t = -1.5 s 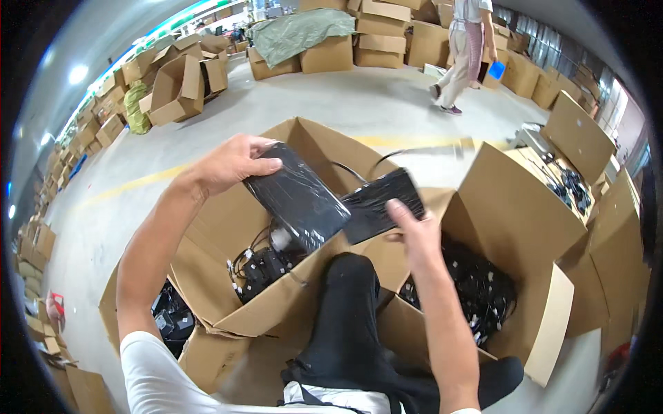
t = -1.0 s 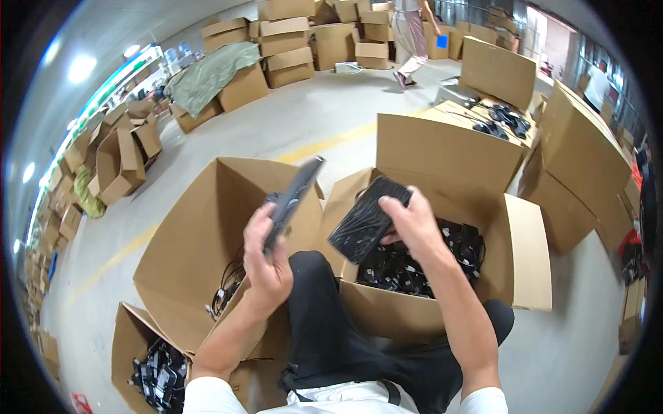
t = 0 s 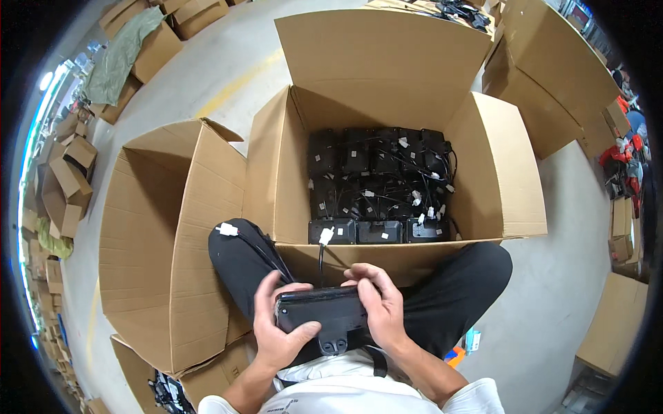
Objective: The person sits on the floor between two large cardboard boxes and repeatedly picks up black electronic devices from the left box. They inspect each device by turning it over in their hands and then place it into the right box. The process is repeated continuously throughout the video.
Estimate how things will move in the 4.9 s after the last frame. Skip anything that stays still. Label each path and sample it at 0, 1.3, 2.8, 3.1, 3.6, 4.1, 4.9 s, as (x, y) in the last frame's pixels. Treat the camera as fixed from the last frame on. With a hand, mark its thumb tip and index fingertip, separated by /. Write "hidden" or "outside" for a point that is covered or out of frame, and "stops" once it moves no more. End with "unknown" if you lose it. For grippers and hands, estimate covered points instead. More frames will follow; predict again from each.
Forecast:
black electronic device with cable: (321, 313) (318, 195) hidden hidden (322, 198) stops
black electronic device with cable: hidden hidden (213, 269) (214, 268) (145, 251) (100, 178) (154, 264)
black electronic device with cable: hidden hidden hidden hidden (164, 289) (165, 244) (177, 293)
left hand: (319, 324)/(289, 287) (241, 122)/(262, 124) (223, 267)/(206, 261) (220, 275)/(211, 268) (127, 246)/(133, 245) (60, 192)/(78, 185) (130, 270)/(149, 277)
right hand: (356, 287)/(352, 271) (321, 195)/(331, 197) (335, 266)/(334, 243) (329, 266)/(328, 240) (310, 256)/(315, 237) (173, 223)/(174, 224) (194, 280)/(171, 277)

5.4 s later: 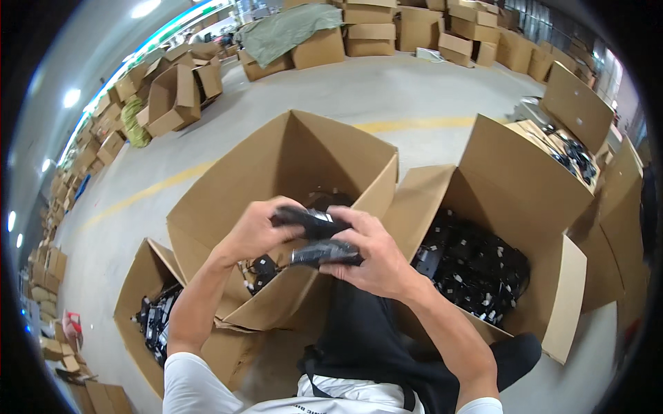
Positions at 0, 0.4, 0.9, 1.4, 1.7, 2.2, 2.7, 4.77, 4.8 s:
black electronic device with cable: (310, 219) (369, 238) (386, 292) (389, 309) (441, 289) (442, 287) (435, 296) (444, 284) (443, 284)
black electronic device with cable: (325, 254) (393, 244) (403, 274) (410, 291) (469, 268) (462, 273) (455, 283) hidden hidden
left hand: (297, 225)/(296, 205) (358, 273)/(365, 239) (393, 316)/(386, 259) (404, 318)/(391, 281) (451, 293)/(438, 252) (442, 288)/(438, 259) (432, 302)/(434, 264) (472, 190)/(469, 197) (469, 189)/(468, 196)
right hand: (336, 263)/(338, 239) (406, 224)/(380, 224) (450, 277)/(434, 264) (446, 296)/(441, 298) (467, 317)/(483, 270) (470, 309)/(478, 284) (463, 319)/(480, 285) (445, 280)/(446, 282) (443, 280)/(445, 282)

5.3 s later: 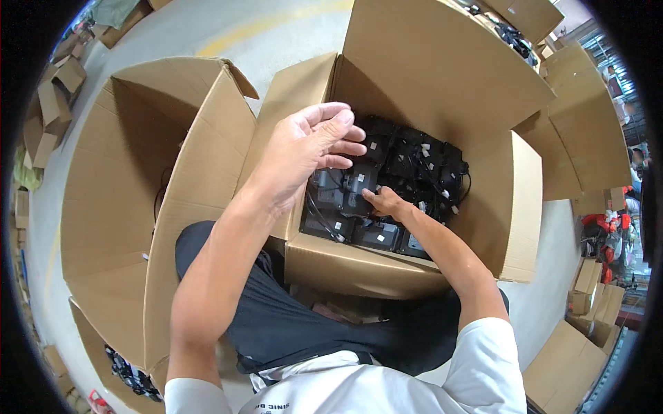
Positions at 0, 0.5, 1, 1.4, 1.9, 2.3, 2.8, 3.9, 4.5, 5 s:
black electronic device with cable: hidden hidden hidden hidden (127, 210) (73, 193) (64, 264) (322, 311) (311, 258) (260, 205)
black electronic device with cable: hidden hidden hidden hidden (150, 238) (91, 244) (97, 293) (471, 289) (432, 257) (433, 279)
left hand: (344, 112)/(348, 114) (148, 153)/(152, 151) (204, 247)/(200, 242) (201, 253)/(198, 246) (130, 235)/(133, 243) (52, 224)/(64, 231) (23, 221)/(38, 225) (342, 287)/(325, 240) (322, 251)/(343, 254) (281, 215)/(277, 178)
right hand: (361, 193)/(370, 196) (332, 267)/(334, 242) (338, 280)/(344, 249) (344, 276)/(342, 246) (336, 268)/(342, 243) (324, 262)/(325, 234) (127, 318)/(82, 244) (624, 148)/(559, 156) (545, 112)/(502, 144) (513, 133)/(467, 166)

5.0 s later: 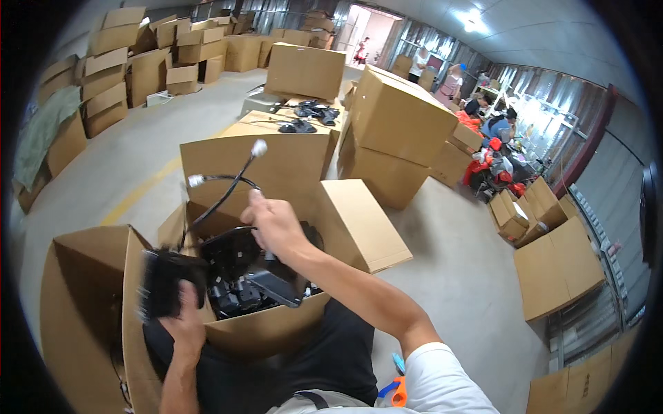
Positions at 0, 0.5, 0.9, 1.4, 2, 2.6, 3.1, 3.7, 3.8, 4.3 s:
black electronic device with cable: (172, 284) (225, 291) (247, 310) (258, 330) (275, 346) (274, 305) (280, 298) (283, 269) (289, 281) (282, 286)
black electronic device with cable: (273, 285) (239, 279) (242, 293) (247, 310) (268, 331) (267, 288) hidden hidden hidden hidden
left hand: (181, 283)/(175, 270) (255, 298)/(226, 279) (266, 325)/(251, 302) (224, 323)/(225, 321) (267, 353)/(249, 340) (275, 309)/(254, 294) (279, 293)/(264, 287) (230, 262)/(230, 251) (239, 266)/(239, 254) (238, 269)/(233, 255)
right hand: (255, 192)/(248, 222) (249, 240)/(244, 245) (274, 291)/(284, 268) (272, 300)/(271, 294) (283, 344)/(293, 318) (292, 317)/(286, 287) (294, 311)/(286, 288) (284, 267)/(289, 273) (285, 277)/(293, 281) (282, 284)/(286, 290)

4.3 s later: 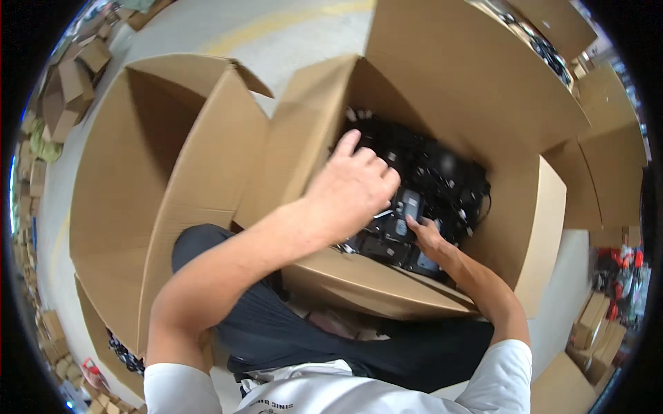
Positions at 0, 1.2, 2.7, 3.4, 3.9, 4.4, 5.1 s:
black electronic device with cable: hidden hidden (220, 251) (325, 319) (315, 320) (354, 332) (355, 323)
black electronic device with cable: hidden hidden (157, 284) (328, 284) (298, 277) (359, 302) (360, 306)
left hand: (381, 202)/(388, 180) (198, 276)/(198, 246) (180, 310)/(168, 271) (292, 351)/(293, 285) (274, 346)/(272, 286) (333, 345)/(319, 295) (353, 350)/(342, 315)
right hand: (409, 215)/(407, 220) (457, 253)/(459, 251) (271, 235)/(234, 196) (385, 314)/(376, 263) (387, 380)/(408, 336) (396, 339)/(392, 306) (391, 328)/(385, 294)

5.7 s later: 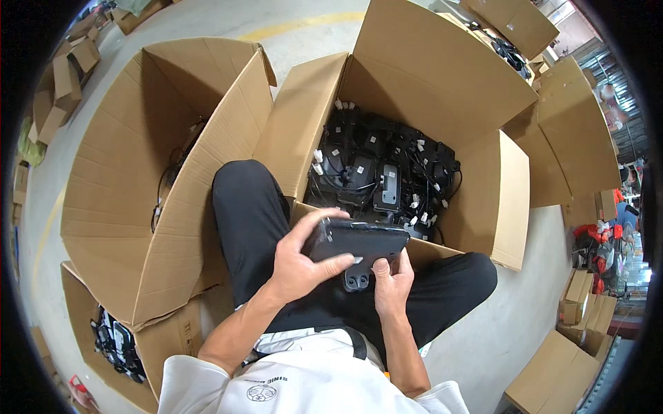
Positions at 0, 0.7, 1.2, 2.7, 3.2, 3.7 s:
black electronic device with cable: (363, 225) hidden hidden (328, 126) (394, 164) (420, 199)
black electronic device with cable: hidden hidden hidden hidden (117, 164) (196, 173)
left hand: (351, 259)/(336, 215) (326, 217)/(325, 203) (317, 214)/(332, 216) (299, 119)/(302, 116) (197, 164)/(206, 145) (183, 173)/(175, 180)
right hand: (379, 258)/(382, 238) (378, 260)/(383, 243) (377, 261)/(403, 233) (490, 66)/(485, 64) (415, 154)/(408, 145) (428, 208)/(436, 191)

